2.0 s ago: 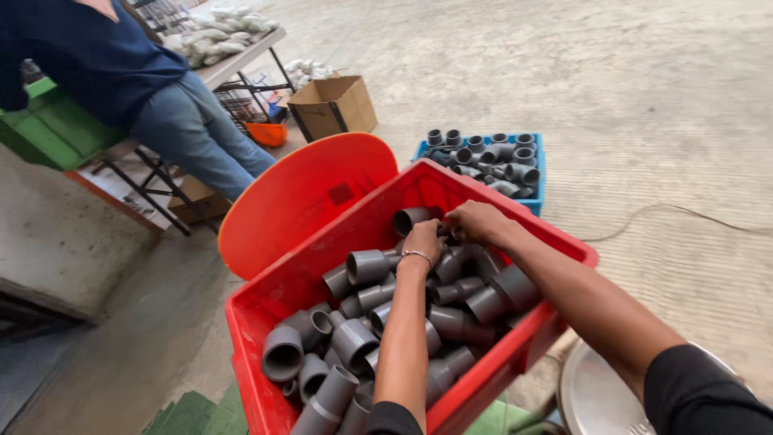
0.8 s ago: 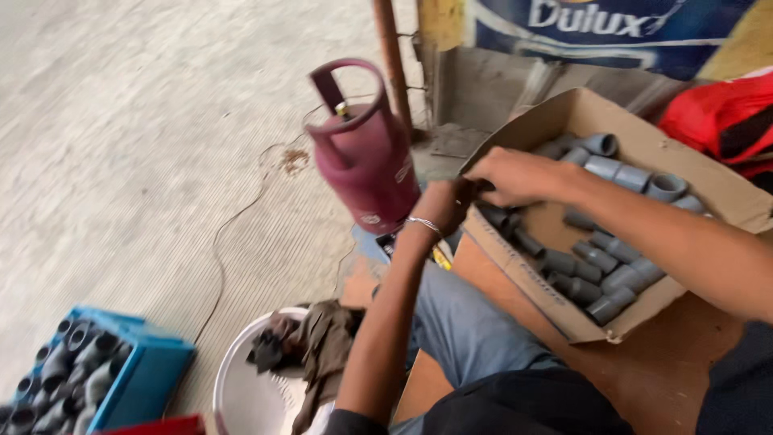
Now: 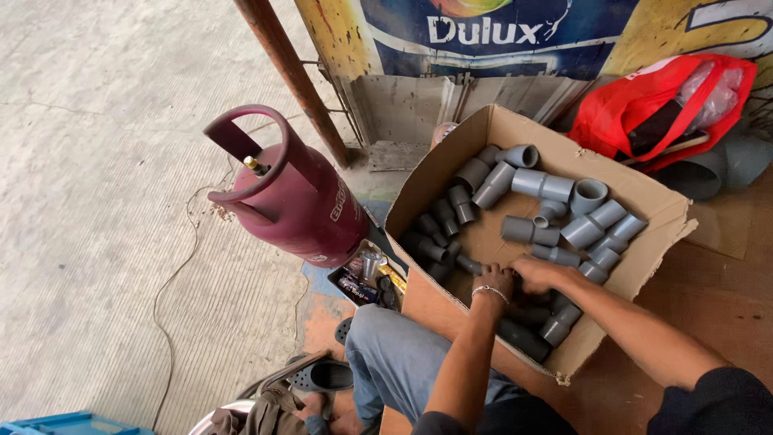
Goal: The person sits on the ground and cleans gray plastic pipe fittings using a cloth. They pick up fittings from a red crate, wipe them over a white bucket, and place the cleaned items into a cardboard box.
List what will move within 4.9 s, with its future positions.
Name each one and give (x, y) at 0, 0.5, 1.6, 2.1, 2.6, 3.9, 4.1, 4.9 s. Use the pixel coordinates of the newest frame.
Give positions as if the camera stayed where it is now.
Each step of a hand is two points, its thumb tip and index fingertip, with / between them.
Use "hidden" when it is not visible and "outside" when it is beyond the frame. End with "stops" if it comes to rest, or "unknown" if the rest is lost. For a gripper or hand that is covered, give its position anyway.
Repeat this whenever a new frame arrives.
gray plastic pipe reducer fitting: (519, 290) (504, 242) outside outside outside outside stops
brown cleaning cloth: (263, 417) (263, 417) (263, 417) outside outside outside outside outside
left hand: (507, 284)/(504, 270) (504, 270)/(494, 232) outside outside outside outside stops
right hand: (516, 292)/(507, 280) (506, 269)/(491, 253) outside outside outside outside outside outside

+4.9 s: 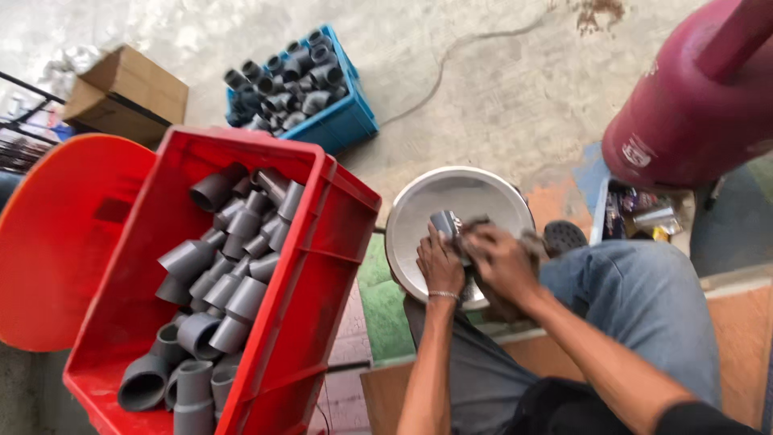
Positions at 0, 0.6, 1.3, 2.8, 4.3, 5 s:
brown cleaning cloth: (498, 263) (496, 258) (496, 253) (478, 262) (486, 281) (488, 266)
left hand: (442, 236)/(432, 224) (446, 242)/(437, 224) (446, 237)/(436, 222) (434, 218)/(428, 208) (444, 218)/(434, 216) (434, 223)/(438, 216)
right hand: (470, 249)/(467, 244) (466, 248)/(464, 239) (463, 236)/(461, 228) (453, 248)/(455, 236) (461, 250)/(461, 235) (461, 244)/(463, 233)

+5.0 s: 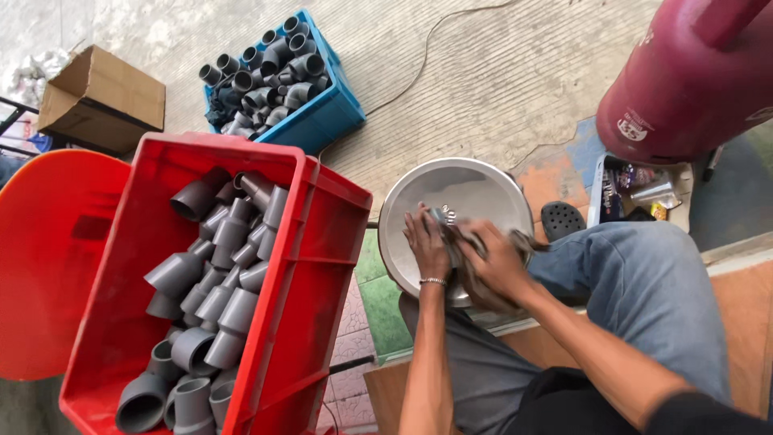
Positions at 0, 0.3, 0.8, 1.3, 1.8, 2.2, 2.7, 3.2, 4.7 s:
brown cleaning cloth: (484, 263) (485, 267) (477, 225) (475, 237) (477, 230) (482, 253) (487, 254) (495, 247) (493, 222)
left hand: (426, 220)/(430, 210) (438, 219)/(430, 214) (434, 221)/(424, 210) (440, 218)/(427, 207) (444, 219)/(434, 209) (443, 214)/(434, 206) (438, 214)/(430, 205) stops
right hand: (455, 241)/(456, 229) (465, 251)/(467, 239) (434, 208)/(434, 194) (446, 217)/(445, 202) (440, 197)/(442, 186) (465, 229)/(466, 212) (465, 242)/(475, 217) (477, 238)/(465, 209) (434, 200)/(446, 188)

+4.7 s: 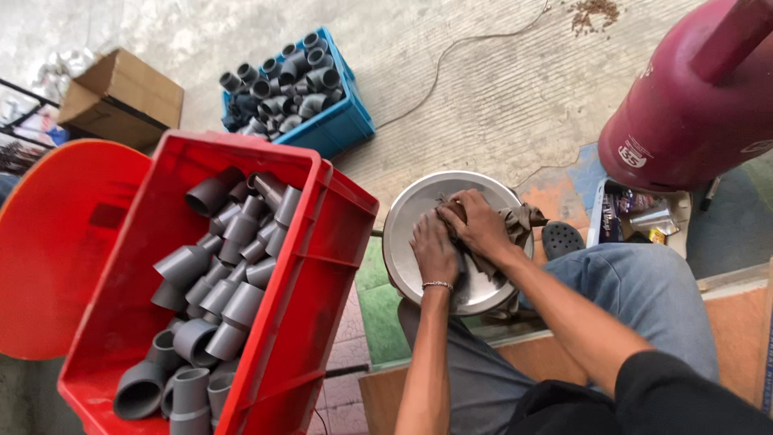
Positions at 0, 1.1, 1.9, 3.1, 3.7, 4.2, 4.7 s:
brown cleaning cloth: (495, 236) (501, 304) (503, 243) (495, 267) (508, 285) (495, 283) (508, 279)
right hand: (441, 212)/(452, 202) (460, 267)/(467, 267) (450, 210)/(463, 204) (457, 240)/(465, 235) (467, 253)/(472, 247) stops

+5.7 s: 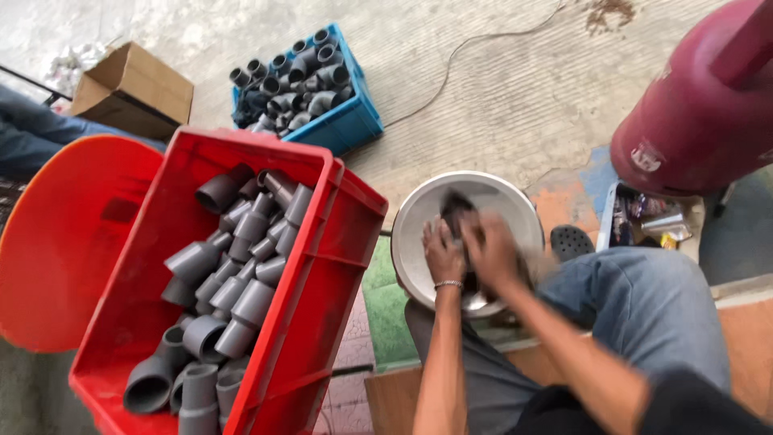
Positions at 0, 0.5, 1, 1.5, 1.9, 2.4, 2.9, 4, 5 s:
brown cleaning cloth: (487, 248) (505, 284) (506, 300) (491, 261) (491, 252) (506, 251) (512, 241) (508, 232) (505, 246)
left hand: (444, 224)/(440, 216) (438, 225)/(436, 215) (434, 221)/(432, 215) (443, 230)/(440, 218) (442, 225)/(436, 214) (485, 251)/(444, 229) (464, 262)/(448, 230) (470, 260)/(454, 225) (471, 266)/(452, 233)
right hand: (462, 226)/(470, 226) (467, 260)/(471, 254) (472, 274)/(472, 267) (463, 243)/(474, 241) (464, 226)/(472, 231) (475, 215)/(483, 200) (462, 227)/(459, 220) (471, 229)/(466, 218) (488, 265)/(480, 250)

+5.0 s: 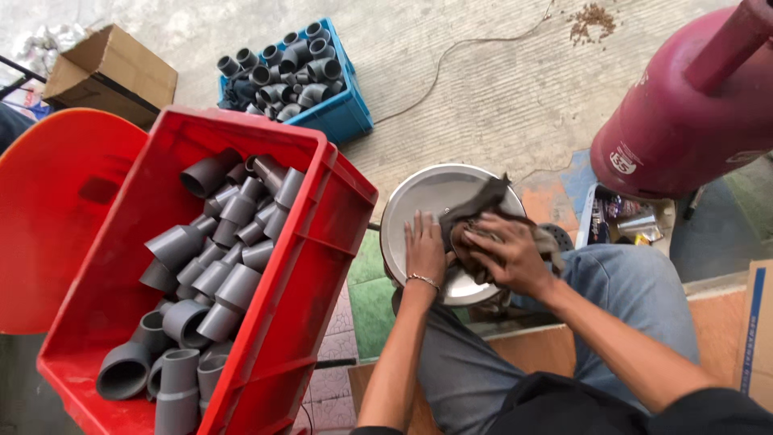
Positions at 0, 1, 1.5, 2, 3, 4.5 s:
gray plastic pipe reducer fitting: hidden (427, 219) (445, 216) (455, 222) (453, 223) (438, 242)
brown cleaning cloth: (489, 236) (471, 246) (480, 232) (496, 224) (496, 227) (466, 217)
left hand: (454, 258)/(437, 225) (434, 213)/(418, 202) (461, 216)/(433, 199) (471, 242)/(447, 211) (456, 222)/(432, 208) (439, 216)/(425, 215)
right hand: (472, 254)/(465, 239) (438, 216)/(446, 196) (454, 191)/(461, 182) (446, 191)/(448, 184) (493, 185)/(496, 179) (439, 186)/(433, 172)

